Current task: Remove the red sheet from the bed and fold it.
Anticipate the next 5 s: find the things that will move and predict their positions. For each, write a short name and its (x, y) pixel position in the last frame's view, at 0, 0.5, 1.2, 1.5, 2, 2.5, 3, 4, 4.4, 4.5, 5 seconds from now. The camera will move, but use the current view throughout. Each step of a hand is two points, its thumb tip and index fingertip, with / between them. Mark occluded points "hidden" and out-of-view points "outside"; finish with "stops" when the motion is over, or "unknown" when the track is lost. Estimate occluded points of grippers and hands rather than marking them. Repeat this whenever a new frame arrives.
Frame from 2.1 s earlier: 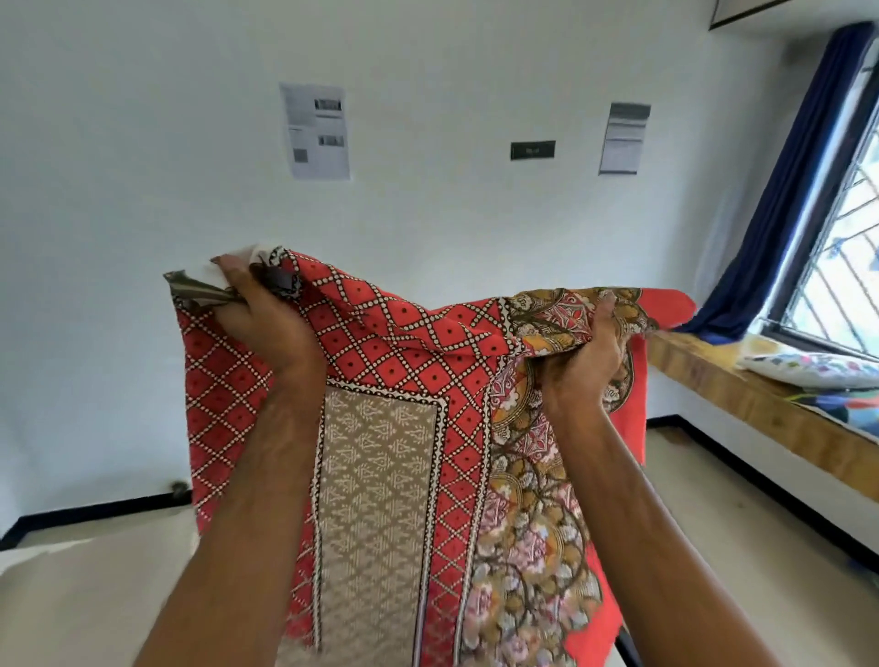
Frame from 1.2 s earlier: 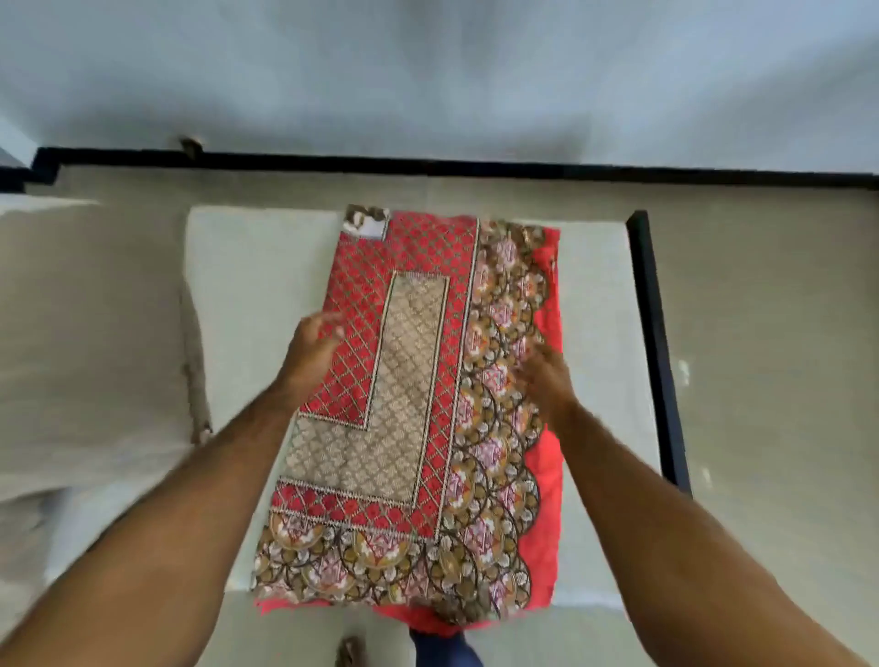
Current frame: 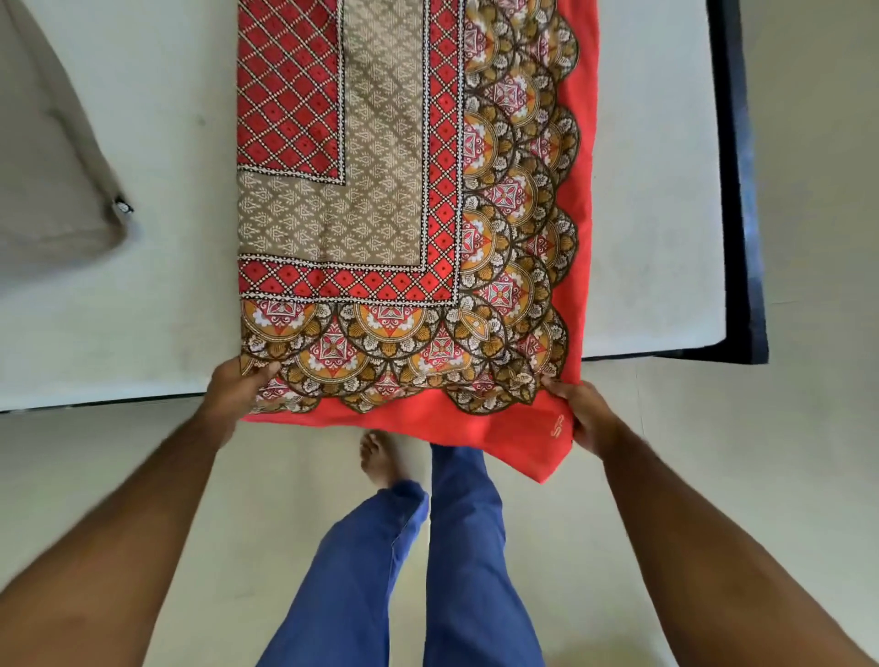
red patterned sheet: (412, 213) (418, 276) (436, 86) (432, 74) (420, 109) (422, 113) (419, 98) outside outside outside (385, 126)
left hand: (277, 369)/(271, 360) (194, 515)/(196, 511) (81, 88)/(122, 124) (165, 12)/(175, 17) outside (326, 265)/(297, 303) (275, 145)/(273, 158) unknown
right hand: (540, 387)/(535, 382) (619, 516)/(605, 515) (735, 146)/(708, 148) (652, 4)/(651, 0) outside (502, 255)/(500, 279) (550, 152)/(543, 160) outside unknown

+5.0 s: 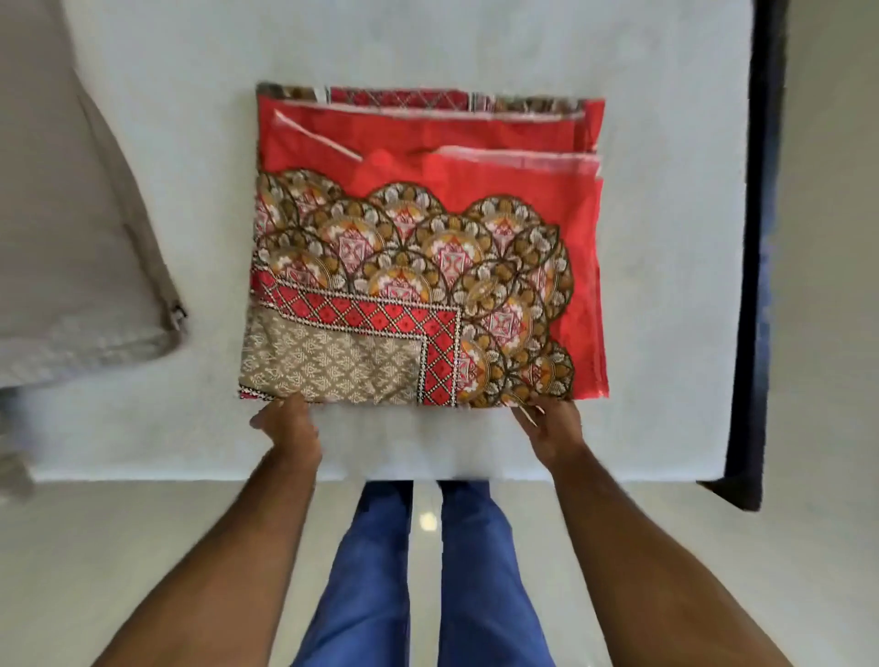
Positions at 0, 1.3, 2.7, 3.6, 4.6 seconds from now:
red patterned sheet: (426, 250) (406, 243) (353, 260) (323, 267) (353, 288)
left hand: (306, 402)/(290, 410) (549, 272)/(532, 252) (273, 260)/(263, 262) (190, 230)/(186, 215) (275, 308)/(265, 301)
right hand: (530, 400)/(536, 382) (535, 347)/(549, 291) (368, 271)/(400, 273) (373, 277)/(406, 235) (379, 316)/(408, 301)

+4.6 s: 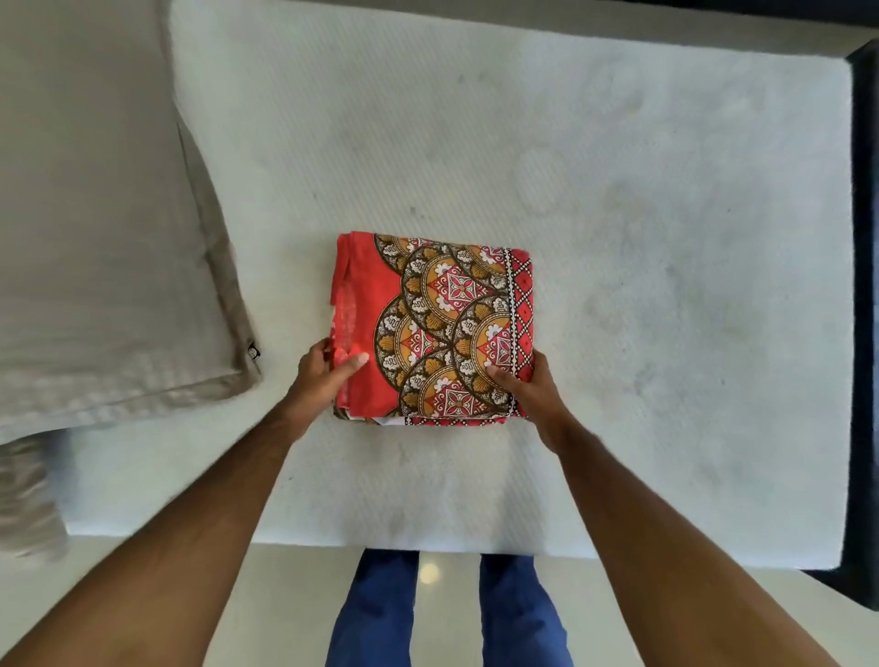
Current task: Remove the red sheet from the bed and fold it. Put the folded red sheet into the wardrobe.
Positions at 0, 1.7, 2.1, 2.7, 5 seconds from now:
red patterned sheet: (433, 330) outside hidden hidden hidden
left hand: (368, 352)/(349, 341) outside unknown
right hand: (484, 366)/(508, 350) outside unknown

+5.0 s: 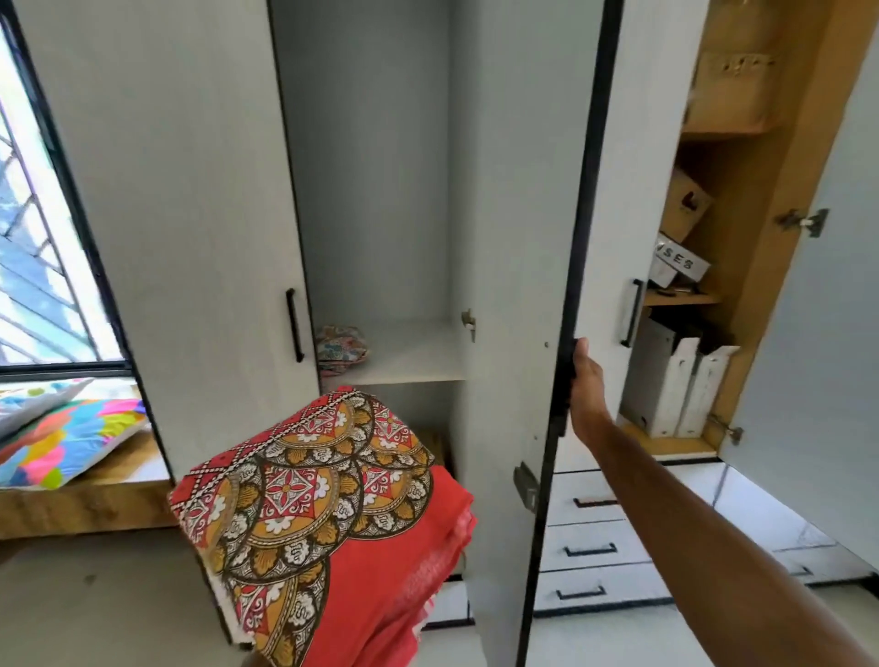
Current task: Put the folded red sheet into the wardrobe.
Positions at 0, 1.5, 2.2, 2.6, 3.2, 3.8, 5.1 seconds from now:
red patterned sheet: hidden hidden (373, 370) (325, 368) (210, 399) (209, 400) (403, 305)
wardrobe door with black handle: (179, 261) (179, 261) (220, 257) (161, 268) (45, 337) (4, 338) hidden

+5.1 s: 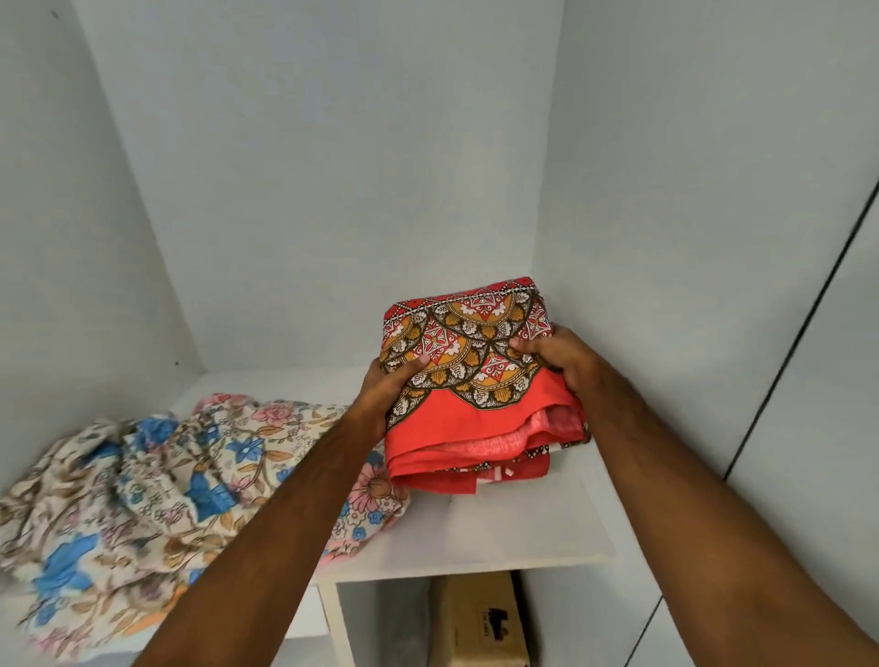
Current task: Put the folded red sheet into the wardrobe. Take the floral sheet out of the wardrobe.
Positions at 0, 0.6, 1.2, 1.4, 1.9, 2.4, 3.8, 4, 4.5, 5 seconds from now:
red patterned sheet: (474, 382) (467, 413) (473, 398) (477, 397) (484, 398) stops
floral sheet: (192, 502) (192, 502) (192, 502) (192, 502) (250, 497) (231, 532) outside outside outside hidden
left hand: (431, 361)/(411, 355) (447, 395)/(431, 364) (461, 394)/(444, 371) (434, 397)/(430, 387) (249, 423)/(233, 407) (242, 488)/(230, 457) (144, 608)/(180, 609) outside unknown
right hand: (503, 347)/(512, 337) (472, 380)/(494, 362) (456, 392)/(481, 367) (457, 394)/(470, 376) (312, 411)/(331, 402) (301, 448)/(324, 430) outside/(250, 660) outside outside unknown

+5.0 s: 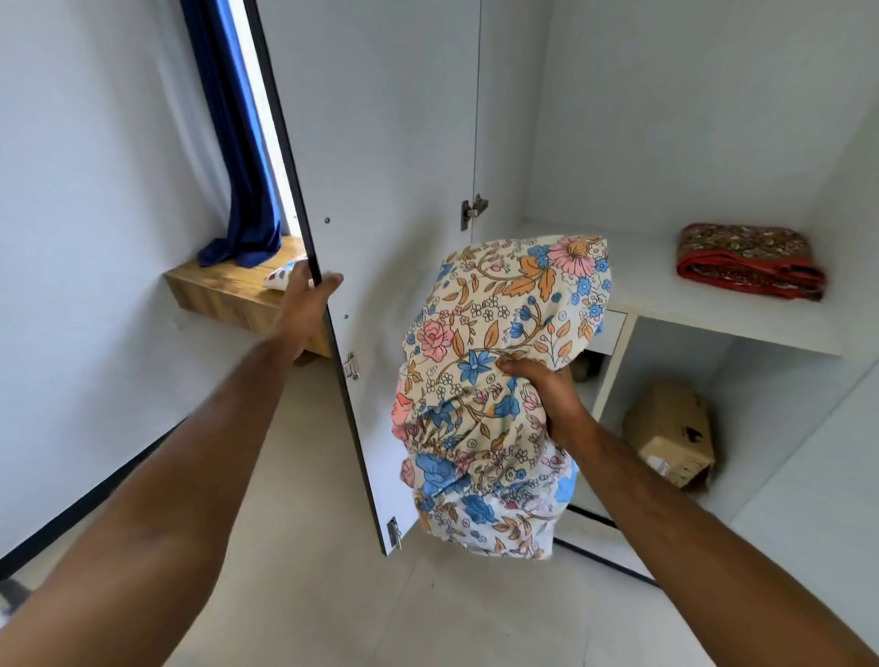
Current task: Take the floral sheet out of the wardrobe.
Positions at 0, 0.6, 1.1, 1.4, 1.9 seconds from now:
floral sheet: (488, 392) (612, 421) outside (864, 345) (788, 306)
wardrobe door with black handle: (389, 234) (443, 241) (502, 191) (520, 177) (540, 153)
left hand: (334, 273)/(325, 268) (426, 267)/(432, 289) (589, 270)/(577, 282) (626, 268)/(611, 270) (662, 238)/(648, 236)
right hand: (499, 372)/(508, 352) (601, 368)/(627, 335) (844, 368)/(877, 336) (794, 292)/(821, 271) (779, 283)/(817, 265)

